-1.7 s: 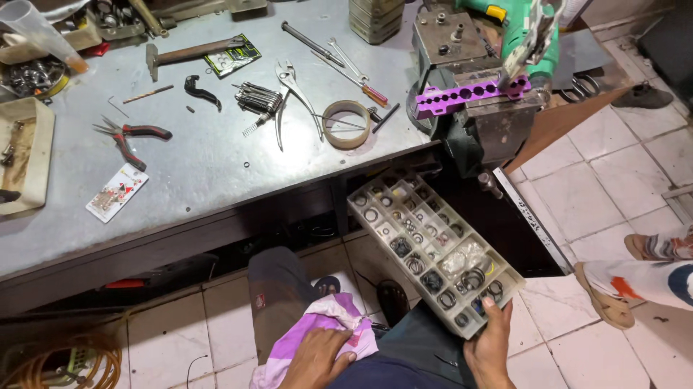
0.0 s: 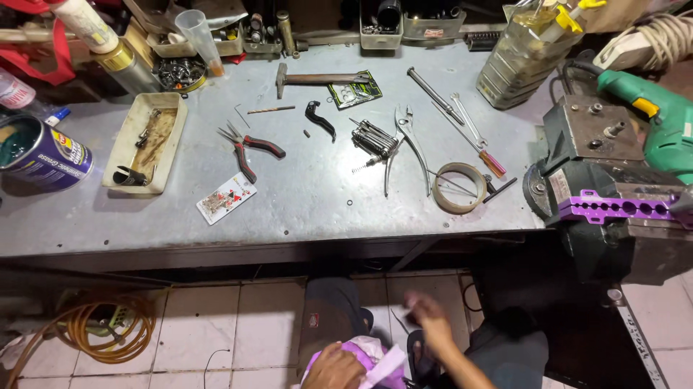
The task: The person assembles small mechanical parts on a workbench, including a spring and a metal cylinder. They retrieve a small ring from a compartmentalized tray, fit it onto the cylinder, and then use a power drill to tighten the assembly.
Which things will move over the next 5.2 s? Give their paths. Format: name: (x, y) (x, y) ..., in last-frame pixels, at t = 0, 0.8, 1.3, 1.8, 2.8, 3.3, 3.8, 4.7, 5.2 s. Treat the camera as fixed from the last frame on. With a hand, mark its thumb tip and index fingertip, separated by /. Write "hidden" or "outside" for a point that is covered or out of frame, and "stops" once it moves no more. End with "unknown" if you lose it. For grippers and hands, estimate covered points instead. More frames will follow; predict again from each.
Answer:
purple and white cloth: (363, 363) (431, 384) (438, 376) outside outside outside stops
small metal piston with spring: (367, 164) (402, 241) (435, 314) (444, 355) (447, 358) (446, 365) (449, 371) (446, 364) (446, 366)
left hand: (364, 388)/(360, 381) (370, 167)/(363, 157) (428, 317)/(424, 309) (447, 369)/(448, 363) (447, 370)/(448, 360) (449, 375)/(438, 366) (452, 382)/(445, 372) (444, 375)/(439, 366) (438, 368)/(441, 367)
right hand: (426, 293)/(420, 300) (464, 370)/(452, 348) (468, 362)/(470, 374) (452, 364)/(450, 353) (457, 368)/(454, 356) (457, 374)/(453, 360) (453, 380)/(454, 371) stops

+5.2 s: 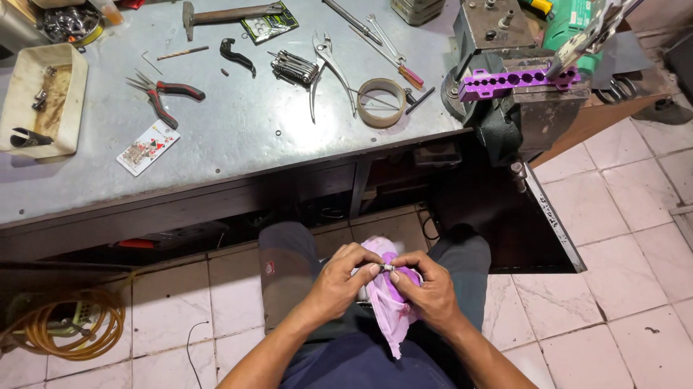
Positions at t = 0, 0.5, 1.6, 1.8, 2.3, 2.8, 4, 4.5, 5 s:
purple and white cloth: (390, 300) (390, 302) (398, 266) (419, 279) (529, 343) (591, 81) (527, 19) stops
small metal piston with spring: (386, 267) (383, 271) (387, 187) (412, 168) (528, 118) (548, 59) (641, 68) (589, 33) (236, 31)
left hand: (375, 267)/(379, 266) (378, 270)/(385, 266) (385, 194)/(381, 191) (403, 171)/(408, 173) (541, 133)/(524, 131) (557, 70)/(543, 74) (637, 73)/(625, 77) (593, 23)/(570, 30) (219, 35)/(213, 34)
right hand: (392, 275)/(393, 265) (389, 280)/(392, 273) (407, 206)/(390, 209) (428, 205)/(434, 221) (647, 269)/(576, 257) outside (671, 65)/(644, 70) (604, 37)/(588, 43) (257, 26)/(265, 34)

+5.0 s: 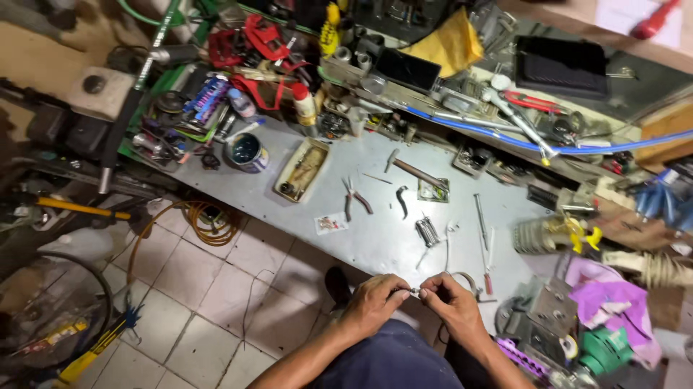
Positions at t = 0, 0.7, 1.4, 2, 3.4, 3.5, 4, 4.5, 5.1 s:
small metal piston with spring: (414, 291) (265, 227) (230, 199) (268, 187) (247, 197) (250, 198) (307, 206) (436, 307) outside
left hand: (407, 295)/(405, 290) (261, 234)/(267, 232) (226, 205)/(223, 198) (255, 185)/(255, 183) (239, 203)/(251, 204) (243, 204)/(254, 206) (299, 212)/(300, 211) (428, 305)/(430, 307) outside
right hand: (423, 292)/(424, 293) (274, 168)/(267, 167) (258, 161)/(254, 164) (279, 195)/(278, 188) (294, 167)/(264, 151) (284, 162)/(266, 155) (312, 184)/(309, 184) (445, 307)/(446, 306) outside

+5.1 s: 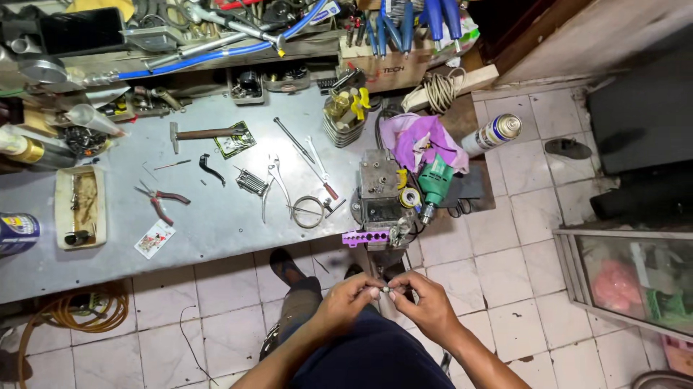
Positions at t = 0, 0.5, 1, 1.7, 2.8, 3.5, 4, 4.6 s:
small metal piston with spring: (386, 290) (412, 241) hidden hidden hidden hidden hidden hidden
red-handled screwdriver: (326, 185) (326, 185) (326, 185) (326, 185) hidden (356, 198) (434, 244) (438, 243)
left hand: (376, 290)/(382, 288) (366, 282)/(372, 274) (364, 285)/(367, 278) (366, 279)/(368, 273) (329, 199)/(332, 193) (361, 203)/(361, 193) (430, 254)/(431, 239) (413, 248)/(415, 237)
right hand: (393, 293)/(391, 286) (416, 247)/(416, 243) (408, 245)/(406, 239) (411, 254)/(405, 245) (428, 127)/(431, 111) (436, 130)/(448, 128) (433, 267)/(427, 235) (443, 250)/(442, 237)

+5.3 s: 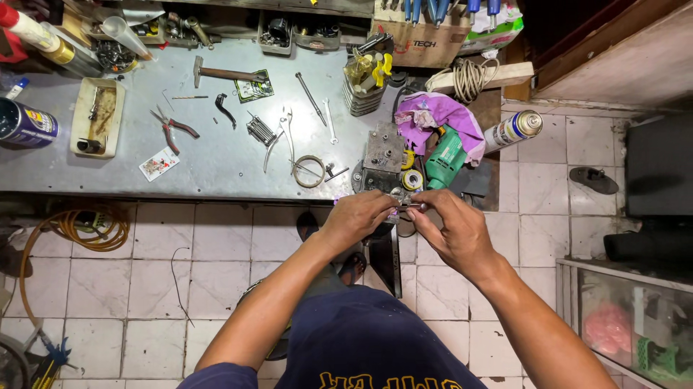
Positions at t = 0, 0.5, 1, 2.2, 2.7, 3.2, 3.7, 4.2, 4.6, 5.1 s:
red-handled screwdriver: (414, 205) (412, 201) (412, 214) (416, 214) (422, 208) (419, 210) (419, 203) (416, 202) (410, 213) (468, 206)
left hand: (394, 210)/(394, 206) (392, 209)/(393, 205) (384, 221)/(384, 200) (386, 220)/(385, 200) (384, 223)/(383, 202) (387, 222)/(386, 200) (389, 222)/(388, 200) (387, 224)/(387, 199) stops
right hand: (410, 209)/(411, 199) (410, 208)/(412, 203) (407, 214)/(409, 210) (407, 214)/(409, 210) (419, 207)/(422, 203) (410, 211)/(412, 208) (415, 210)/(414, 201) (407, 208)/(400, 198) (401, 211)/(397, 203) (477, 198)/(474, 189)

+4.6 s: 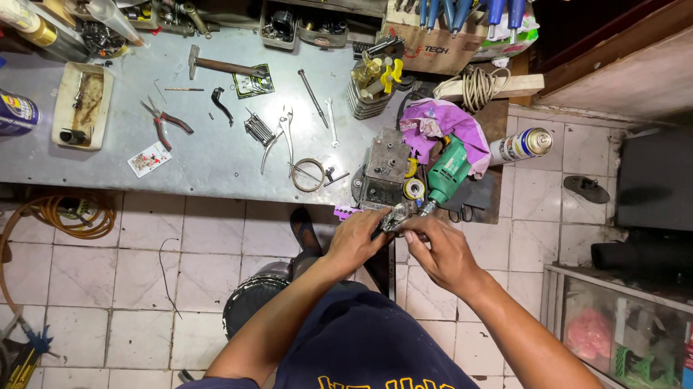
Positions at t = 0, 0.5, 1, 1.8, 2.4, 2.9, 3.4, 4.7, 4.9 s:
red-handled screwdriver: (417, 234) (477, 230) (387, 254) (424, 256) (445, 256) hidden hidden hidden hidden
metal brake master cylinder body: (396, 216) (396, 216) (396, 216) (396, 214) (394, 215) (396, 216) (407, 217) (327, 240) (305, 221)
purple clamp block with holes: (346, 213) (346, 213) (346, 213) (342, 209) (343, 209) (344, 210) (369, 215) (376, 218) (376, 218)
left hand: (387, 235)/(390, 209) (384, 238)/(387, 213) (367, 252)/(367, 237) (390, 233)/(393, 206) (390, 229)/(394, 206) (386, 231)/(391, 207) (362, 211)/(354, 204) (328, 213)/(340, 212) (302, 201)/(326, 207)
right hand: (406, 231)/(402, 222) (486, 221)/(483, 211) (390, 258)/(388, 255) (373, 250)/(380, 255) (380, 261)/(401, 261) (394, 215)/(403, 198) (413, 208)/(411, 218) (327, 271)/(319, 255) (306, 250)/(295, 235)

